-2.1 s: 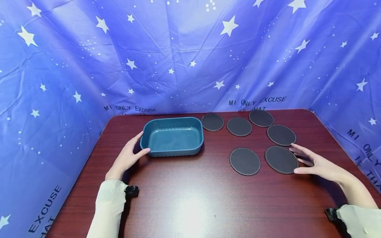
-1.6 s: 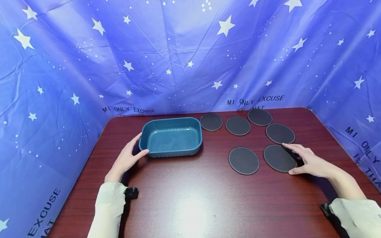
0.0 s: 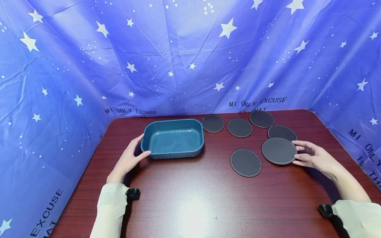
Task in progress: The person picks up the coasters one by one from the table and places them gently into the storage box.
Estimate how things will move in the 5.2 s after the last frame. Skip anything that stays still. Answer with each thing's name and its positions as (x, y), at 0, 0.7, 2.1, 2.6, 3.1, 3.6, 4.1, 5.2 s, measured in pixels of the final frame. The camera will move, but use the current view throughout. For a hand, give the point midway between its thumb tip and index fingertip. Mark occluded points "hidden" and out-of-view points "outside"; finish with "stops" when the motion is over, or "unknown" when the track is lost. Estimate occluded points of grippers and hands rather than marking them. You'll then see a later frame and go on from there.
round black coaster: (279, 151) (278, 139) (241, 129) (227, 129) (212, 130) (195, 132) (177, 135) (169, 147)
right hand: (299, 151) (297, 140) (258, 128) (244, 128) (228, 128) (210, 128) (192, 130) (180, 143)

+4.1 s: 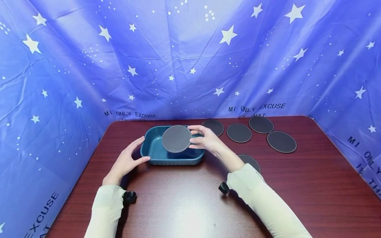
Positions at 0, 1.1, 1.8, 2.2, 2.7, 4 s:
round black coaster: (177, 139) (168, 150) stops
right hand: (191, 134) (180, 146) (181, 141) (190, 140) (215, 142) (260, 155)

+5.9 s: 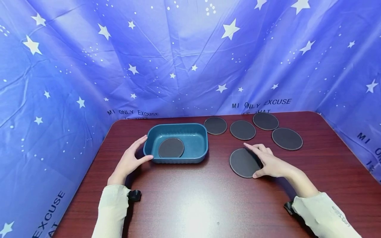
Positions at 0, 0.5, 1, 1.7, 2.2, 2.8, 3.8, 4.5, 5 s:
round black coaster: (245, 163) (247, 160) (245, 159) (241, 153) (236, 147) (223, 138) (194, 134) (174, 134) (166, 137)
right hand: (253, 161) (259, 157) (260, 154) (257, 148) (251, 142) (239, 133) (210, 129) (190, 130) (180, 133)

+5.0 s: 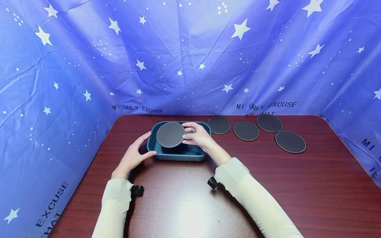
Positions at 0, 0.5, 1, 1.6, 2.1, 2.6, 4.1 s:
round black coaster: (171, 134) (171, 143) (170, 146) stops
right hand: (185, 131) (182, 139) (183, 142) (184, 140) (192, 135) (215, 133) (285, 134)

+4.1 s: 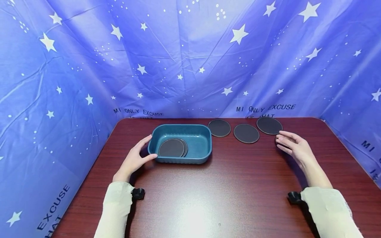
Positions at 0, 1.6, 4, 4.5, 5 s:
round black coaster: hidden (290, 143) hidden (282, 142) (277, 143)
right hand: (284, 136) (300, 140) unknown

